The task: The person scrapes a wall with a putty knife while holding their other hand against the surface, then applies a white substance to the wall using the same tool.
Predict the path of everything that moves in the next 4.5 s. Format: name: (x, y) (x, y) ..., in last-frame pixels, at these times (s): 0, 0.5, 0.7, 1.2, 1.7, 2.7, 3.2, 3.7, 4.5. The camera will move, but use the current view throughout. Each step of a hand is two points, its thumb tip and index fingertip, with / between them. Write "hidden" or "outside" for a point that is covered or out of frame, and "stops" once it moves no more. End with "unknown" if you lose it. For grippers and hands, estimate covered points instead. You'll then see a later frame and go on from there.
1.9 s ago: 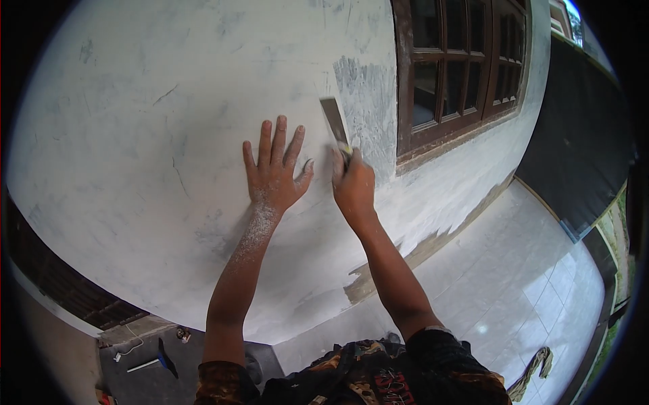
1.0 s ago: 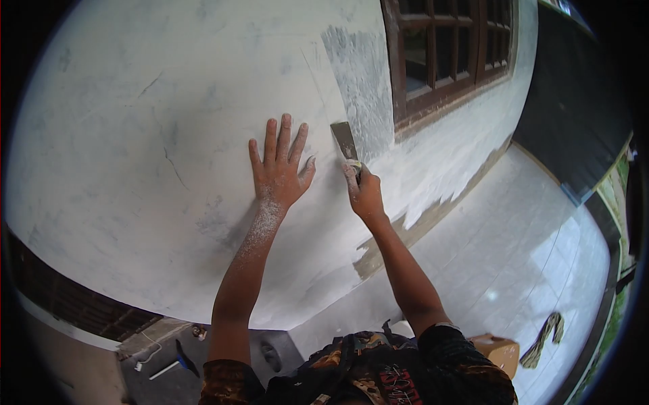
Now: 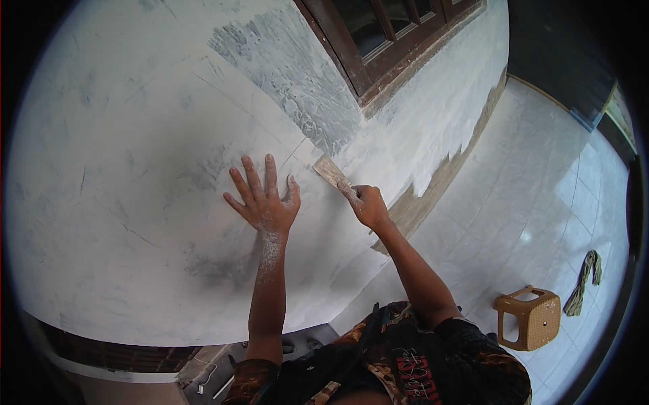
metal putty knife: (334, 176) (337, 181) (334, 177) (339, 173) (339, 169) (342, 170) stops
right hand: (341, 186)/(358, 205) (343, 188)/(358, 208) (342, 185)/(357, 204) (344, 181)/(357, 200) (345, 179)/(360, 198) (347, 179)/(360, 199) stops

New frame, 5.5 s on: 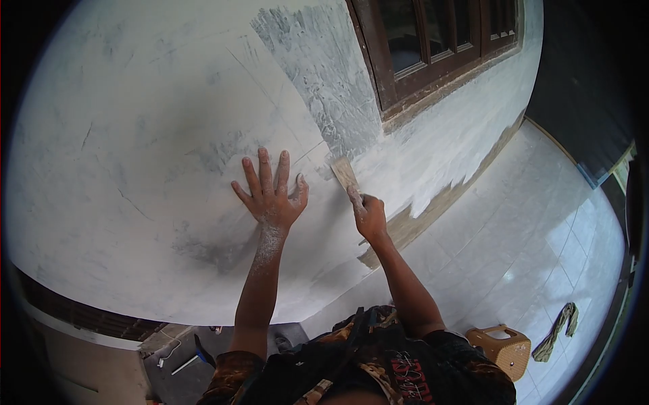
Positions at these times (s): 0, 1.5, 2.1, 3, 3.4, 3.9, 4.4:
metal putty knife: (346, 178) (342, 181) (337, 178) (334, 181) (331, 174) (341, 185) (332, 174)

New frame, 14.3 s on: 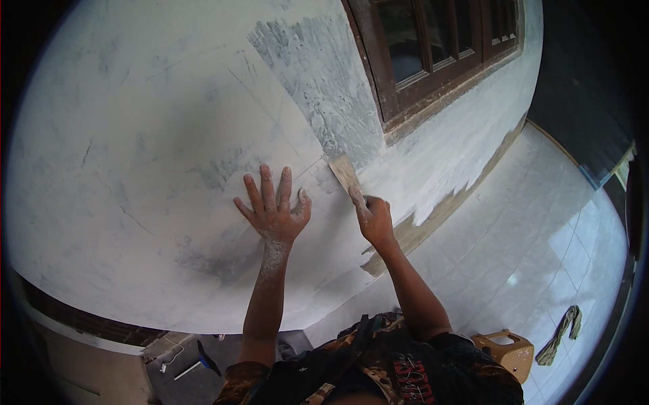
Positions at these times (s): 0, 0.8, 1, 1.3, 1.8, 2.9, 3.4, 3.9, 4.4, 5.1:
metal putty knife: (347, 178) (343, 182) (343, 184) (342, 186) (337, 178) (340, 185) (332, 178) (340, 193) (330, 181) (329, 183)
right hand: (350, 188)/(361, 211) (350, 195)/(360, 218) (347, 194)/(357, 215) (347, 195)/(357, 218) (343, 194)/(355, 220) (343, 195)/(353, 219) (339, 195)/(350, 218) (343, 201)/(353, 223) (337, 196)/(349, 218) (336, 197)/(346, 218)

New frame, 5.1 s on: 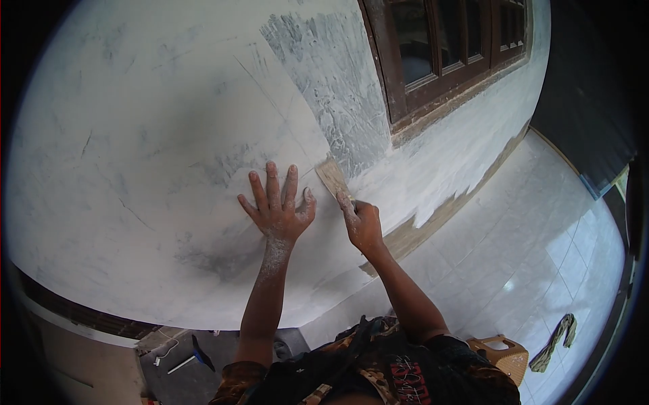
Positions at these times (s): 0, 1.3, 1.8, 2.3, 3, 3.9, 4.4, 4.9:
metal putty knife: (334, 182) (332, 176) (337, 190) (334, 178) (341, 181) (344, 172) (344, 182) (345, 184)
left hand: (302, 191)/(291, 167) (302, 190)/(291, 167) (302, 190)/(291, 167) (303, 190)/(291, 166) (302, 191)/(293, 167) (296, 165)/(281, 129) unknown

